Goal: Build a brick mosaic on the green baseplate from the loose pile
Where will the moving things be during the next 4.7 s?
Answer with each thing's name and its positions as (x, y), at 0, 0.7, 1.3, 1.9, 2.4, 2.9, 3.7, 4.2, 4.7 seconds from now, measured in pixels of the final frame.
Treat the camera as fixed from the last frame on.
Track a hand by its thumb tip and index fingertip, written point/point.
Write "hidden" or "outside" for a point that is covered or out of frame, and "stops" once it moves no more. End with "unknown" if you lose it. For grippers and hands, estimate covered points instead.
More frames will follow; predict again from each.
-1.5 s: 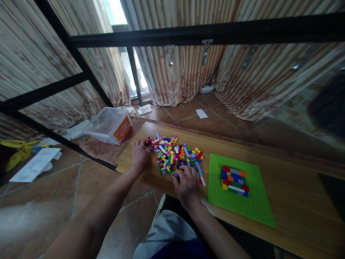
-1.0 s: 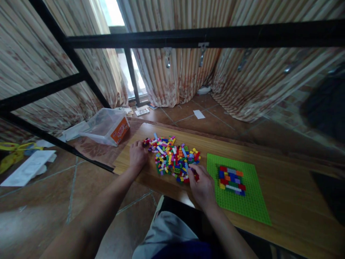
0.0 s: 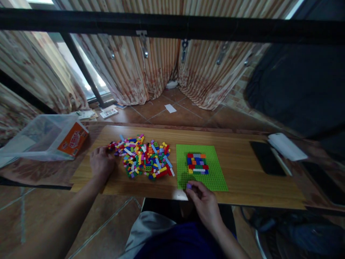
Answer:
small purple brick: (189, 186) (208, 171) stops
right hand: (188, 189)/(187, 185) (206, 171)/(208, 170) (208, 170)/(211, 167) (208, 166)/(210, 164) (208, 167)/(206, 165) (216, 169)/(212, 166) (134, 176)/(131, 172) (153, 169)/(150, 167) (140, 168)/(135, 162)

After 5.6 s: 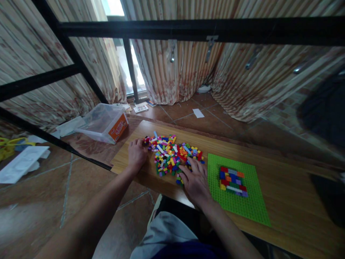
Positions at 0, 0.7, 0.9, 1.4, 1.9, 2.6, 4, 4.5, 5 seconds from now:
small lime green brick: hidden hidden (182, 173) (223, 178) (250, 177) (245, 178) (240, 176) stops
right hand: (182, 173)/(179, 167) (184, 174)/(181, 172) (183, 172)/(180, 172) (225, 180)/(225, 176) (256, 182)/(249, 179) (246, 180)/(244, 176) (244, 180)/(235, 174) (251, 172)/(249, 168) (239, 172)/(241, 168)

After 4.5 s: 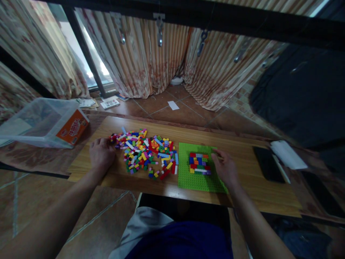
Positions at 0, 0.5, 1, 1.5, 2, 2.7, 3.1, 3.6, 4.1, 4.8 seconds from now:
small lime green brick: hidden hidden hidden hidden hidden (157, 139) (164, 159) (208, 171) (203, 161) (195, 158)
right hand: (213, 155)/(212, 151) (204, 156)/(206, 152) (211, 153)/(210, 151) (213, 161)/(209, 158) (171, 156)/(166, 153) (158, 138)/(156, 139) (163, 161)/(164, 161) (210, 174)/(209, 169) (203, 164)/(204, 160) (198, 160)/(192, 160)

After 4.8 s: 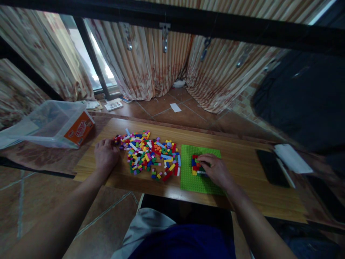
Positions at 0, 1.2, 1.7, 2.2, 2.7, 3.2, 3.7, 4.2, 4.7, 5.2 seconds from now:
right hand: (200, 161)/(195, 162) (199, 163)/(192, 159) (200, 162)/(193, 159) (202, 163)/(194, 160) (201, 163)/(193, 162) (205, 153)/(206, 147) (197, 157)/(204, 149) (215, 154)/(213, 149) (209, 158)/(212, 153) (212, 160)/(211, 155)

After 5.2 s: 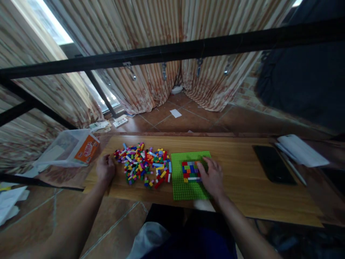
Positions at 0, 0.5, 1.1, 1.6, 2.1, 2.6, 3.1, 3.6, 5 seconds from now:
left hand: (110, 159)/(111, 155) (152, 188)/(152, 182) (152, 179)/(155, 175) (136, 178)/(138, 172) (149, 189)/(145, 181) (144, 168)/(144, 164) (141, 158)/(145, 153) (140, 155)/(144, 155) (180, 167)/(181, 169)
right hand: (199, 164)/(201, 159) (215, 173)/(213, 163) (202, 182)/(204, 169) (202, 182)/(205, 169) (202, 182)/(205, 169) (203, 183)/(206, 169) (202, 180)/(204, 169) stops

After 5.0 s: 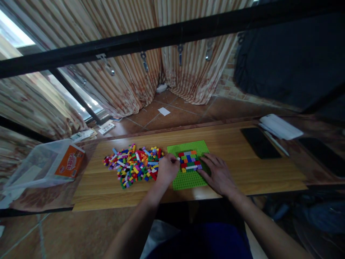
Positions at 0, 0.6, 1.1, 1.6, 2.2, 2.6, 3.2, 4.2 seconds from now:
left hand: (176, 162)/(178, 164) (180, 159)/(180, 161) (180, 159)/(181, 161) (180, 160)/(181, 161) (180, 158)/(181, 161) (178, 158)/(179, 162) (182, 158)/(180, 158) (182, 157)/(180, 158)

